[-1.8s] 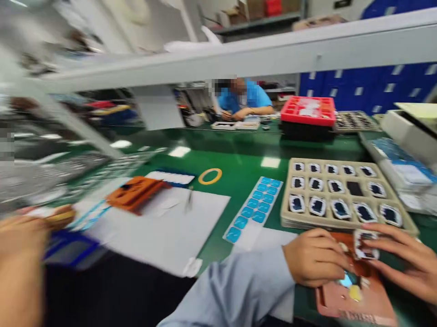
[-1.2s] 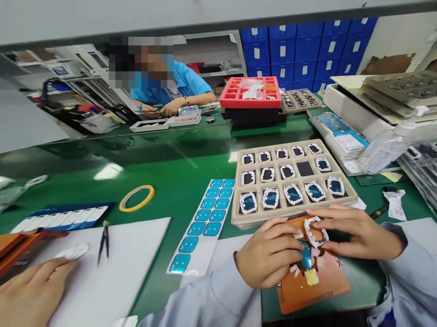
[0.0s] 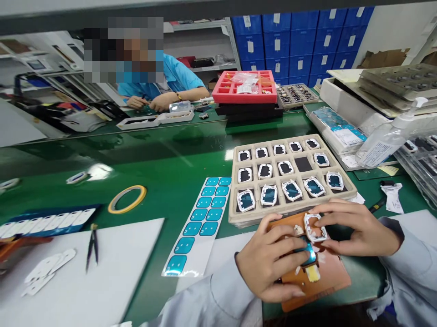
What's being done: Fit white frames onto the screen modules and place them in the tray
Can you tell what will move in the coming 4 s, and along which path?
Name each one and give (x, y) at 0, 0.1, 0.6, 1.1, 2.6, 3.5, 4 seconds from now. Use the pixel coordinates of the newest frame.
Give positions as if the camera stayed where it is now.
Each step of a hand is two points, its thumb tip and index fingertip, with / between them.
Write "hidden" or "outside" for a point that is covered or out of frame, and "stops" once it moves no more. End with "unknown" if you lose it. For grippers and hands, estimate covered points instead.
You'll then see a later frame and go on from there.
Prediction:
white plastic frame: (315, 227) (312, 237) (305, 250) (305, 250) (315, 257) (319, 247) (321, 251)
teal screen module: (308, 253) (306, 255) (305, 250) (305, 250) (313, 259) (318, 247) (320, 251)
left hand: (308, 298)/(312, 259) (306, 289)/(307, 255) (317, 280)/(304, 236) (316, 278)/(303, 237) (316, 276)/(310, 247) (319, 275)/(302, 234) (318, 276)/(316, 236)
right hand: (323, 241)/(315, 229) (321, 252)/(314, 238) (314, 262)/(312, 251) (315, 270)/(310, 245) (320, 287)/(308, 237) (323, 273)/(313, 226) (325, 278)/(314, 230)

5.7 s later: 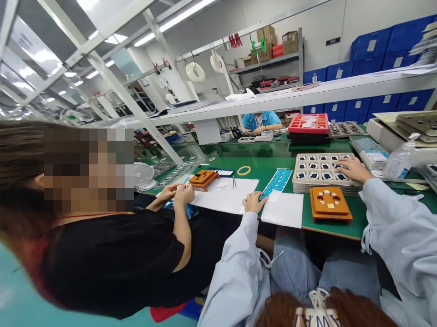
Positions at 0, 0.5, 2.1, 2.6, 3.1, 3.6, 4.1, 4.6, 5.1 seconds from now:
white plastic frame: (326, 166) (326, 166) (323, 163) (332, 181) (329, 187) (333, 191) (337, 189) (335, 197) (332, 195)
teal screen module: (263, 195) (263, 195) (263, 195) (263, 195) (263, 195) (263, 196) (324, 195) stops

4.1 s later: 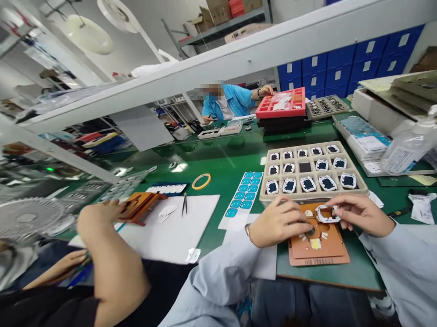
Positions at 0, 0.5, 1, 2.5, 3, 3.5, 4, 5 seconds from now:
white plastic frame: (328, 213) (324, 225) (319, 220) (308, 222) (313, 221) (321, 215) (315, 160) hidden
teal screen module: (309, 233) (310, 221) (308, 221) (308, 222) (310, 222) (321, 216) (315, 160) hidden
left hand: (302, 227)/(313, 230) (304, 244)/(313, 231) (304, 245)/(311, 233) (311, 243)/(305, 220) (313, 272)/(313, 207) (309, 253)/(317, 223) (289, 225)/(294, 219) (252, 208)/(244, 203)
right hand: (333, 210)/(325, 206) (332, 236)/(320, 218) (327, 234)/(319, 220) (314, 233)/(313, 226) (318, 240)/(315, 214) (333, 226)/(321, 206) (315, 165)/(311, 153) (292, 173)/(291, 173)

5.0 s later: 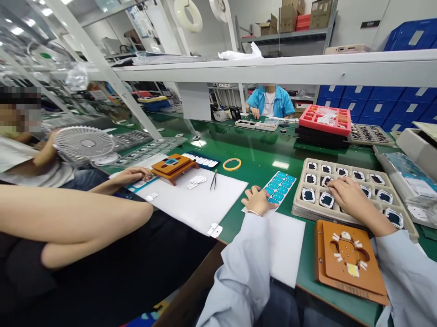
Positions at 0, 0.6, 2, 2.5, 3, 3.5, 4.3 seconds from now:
white plastic frame: (327, 181) (337, 183) (363, 233) (366, 234) (366, 241) (364, 241) (359, 243)
left hand: (277, 207)/(270, 200) (277, 208)/(270, 201) (347, 254)/(351, 257) (342, 256)/(349, 260) (339, 254)/(350, 263) (342, 277)/(349, 258) (345, 254)/(347, 233)
right hand: (331, 188)/(327, 188) (335, 189)/(337, 188) (369, 241)/(363, 232) (374, 239)/(361, 229) (366, 252)/(368, 251) (371, 254)/(364, 240) (362, 257)/(359, 244)

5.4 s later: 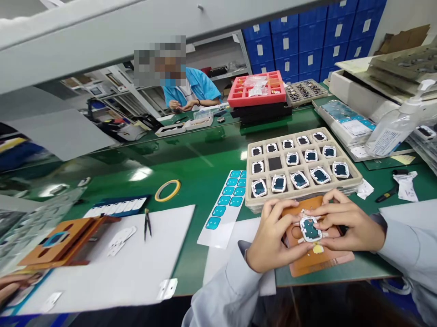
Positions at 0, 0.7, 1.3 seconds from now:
white plastic frame: (310, 229) (320, 221) (324, 221)
teal screen module: (310, 229) (319, 221) (322, 222)
left hand: (313, 247)/(302, 223) (317, 261)/(315, 211) (292, 237)/(302, 231)
right hand: (318, 239)/(321, 232) (325, 235)/(315, 208) (329, 228)/(322, 211)

